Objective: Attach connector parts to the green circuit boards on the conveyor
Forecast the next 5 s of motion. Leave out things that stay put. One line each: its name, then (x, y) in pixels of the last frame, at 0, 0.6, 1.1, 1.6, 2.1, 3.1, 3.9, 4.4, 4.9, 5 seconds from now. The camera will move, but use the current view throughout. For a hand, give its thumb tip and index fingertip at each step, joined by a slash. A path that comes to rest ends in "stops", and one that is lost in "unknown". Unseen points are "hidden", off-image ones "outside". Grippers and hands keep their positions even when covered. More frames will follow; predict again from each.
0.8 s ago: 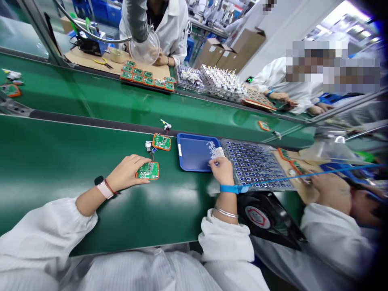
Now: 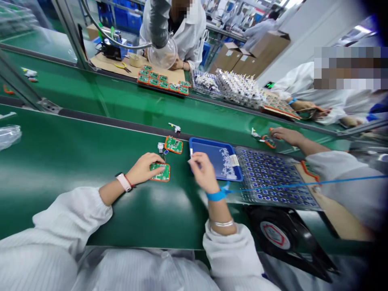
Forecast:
green circuit board with orange rim: (160, 172) (156, 174) (166, 175) (172, 99) (87, 89) stops
green circuit board with orange rim: (173, 145) (173, 145) (173, 145) (173, 145) (176, 147) (166, 168) stops
left hand: (165, 171)/(165, 165) (161, 166)/(162, 169) (162, 184)/(164, 164) (158, 111)/(149, 100) (178, 152)/(177, 136) (171, 161)/(171, 163) (170, 163)/(171, 161) (169, 164)/(170, 161) (172, 162)/(173, 164) (171, 162)/(172, 164)
right hand: (193, 162)/(191, 164) (165, 166)/(165, 170) (220, 165)/(218, 168) (225, 172)/(224, 175) (225, 170)/(224, 173) (173, 162)/(172, 165) (228, 161)/(226, 164) (229, 165)/(227, 168) (174, 162)/(173, 165) (174, 162)/(173, 165)

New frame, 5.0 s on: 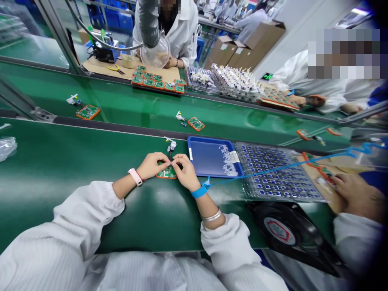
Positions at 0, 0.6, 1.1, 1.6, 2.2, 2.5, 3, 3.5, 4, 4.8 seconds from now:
green circuit board with orange rim: (167, 171) (165, 170) (149, 105) (141, 108) (131, 112) stops
green circuit board with orange rim: (196, 124) (196, 124) (196, 124) (196, 124) (169, 134) (170, 174) (166, 180) (167, 182) (166, 182) (169, 179)
left hand: (170, 164)/(171, 166) (169, 175)/(169, 161) (154, 113)/(144, 98) (165, 117)/(159, 117) (160, 129)/(157, 127) (165, 164)/(165, 164) (169, 171)/(170, 173) (168, 173)/(170, 176) (168, 173)/(169, 177) (172, 174)/(171, 175)
right hand: (173, 163)/(172, 167) (181, 160)/(180, 163) (231, 160)/(227, 162) (228, 159)/(226, 162) (231, 158)/(228, 160) (198, 159)/(196, 162) (173, 170)/(172, 174) (173, 173)/(172, 177) (173, 173)/(173, 178) (227, 161)/(225, 163)

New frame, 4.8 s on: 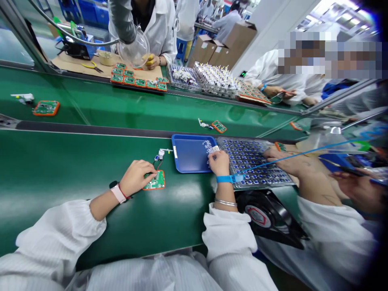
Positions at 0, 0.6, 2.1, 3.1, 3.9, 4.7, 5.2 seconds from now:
green circuit board with orange rim: (154, 180) (150, 183) (164, 165) outside stops
green circuit board with orange rim: (219, 126) (219, 126) (219, 126) (181, 119) (157, 170) (150, 183) (151, 182)
left hand: (157, 174)/(156, 175) (157, 174)/(157, 175) (154, 165)/(153, 153) (180, 125)/(173, 127) (145, 161)/(149, 158) (154, 171)/(155, 173) (154, 171)/(156, 173)
right hand: (210, 156)/(209, 159) (198, 156)/(198, 160) (210, 151)/(208, 153) (211, 150)/(209, 151) (172, 162)/(171, 166) (157, 170)/(157, 174) (158, 171)/(158, 175)

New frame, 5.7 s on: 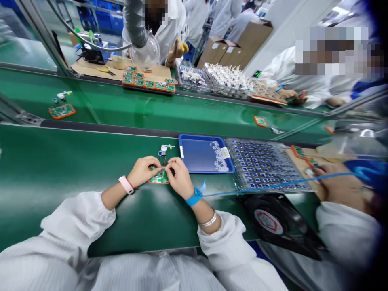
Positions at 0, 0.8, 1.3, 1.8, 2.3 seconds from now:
left hand: (162, 168)/(163, 169) (164, 169)/(163, 170) (164, 167)/(166, 169) (162, 168)/(163, 172) (164, 186)/(166, 166)
right hand: (171, 165)/(169, 169) (220, 157)/(219, 160) (168, 167)/(168, 170) (166, 169)/(166, 173) (201, 155)/(198, 157)

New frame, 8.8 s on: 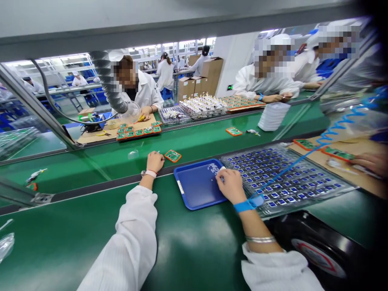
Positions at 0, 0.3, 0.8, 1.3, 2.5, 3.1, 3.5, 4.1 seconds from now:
green circuit board with orange rim: (173, 156) (145, 162) (146, 171) (147, 226) (143, 232) (142, 233) (137, 235) (148, 230)
left hand: (163, 160)/(163, 161) (143, 158)/(138, 156) (147, 167)/(138, 160) (162, 226)/(159, 206) (162, 214)/(162, 214) (163, 216)/(163, 215) (161, 212)/(161, 216) (163, 214)/(164, 217)
right hand: (218, 176)/(217, 178) (217, 177)/(216, 178) (214, 179)/(214, 182) (199, 184)/(200, 188) (216, 179)/(216, 182) (221, 182)/(221, 184) (191, 190)/(192, 194) (165, 213)/(166, 217)

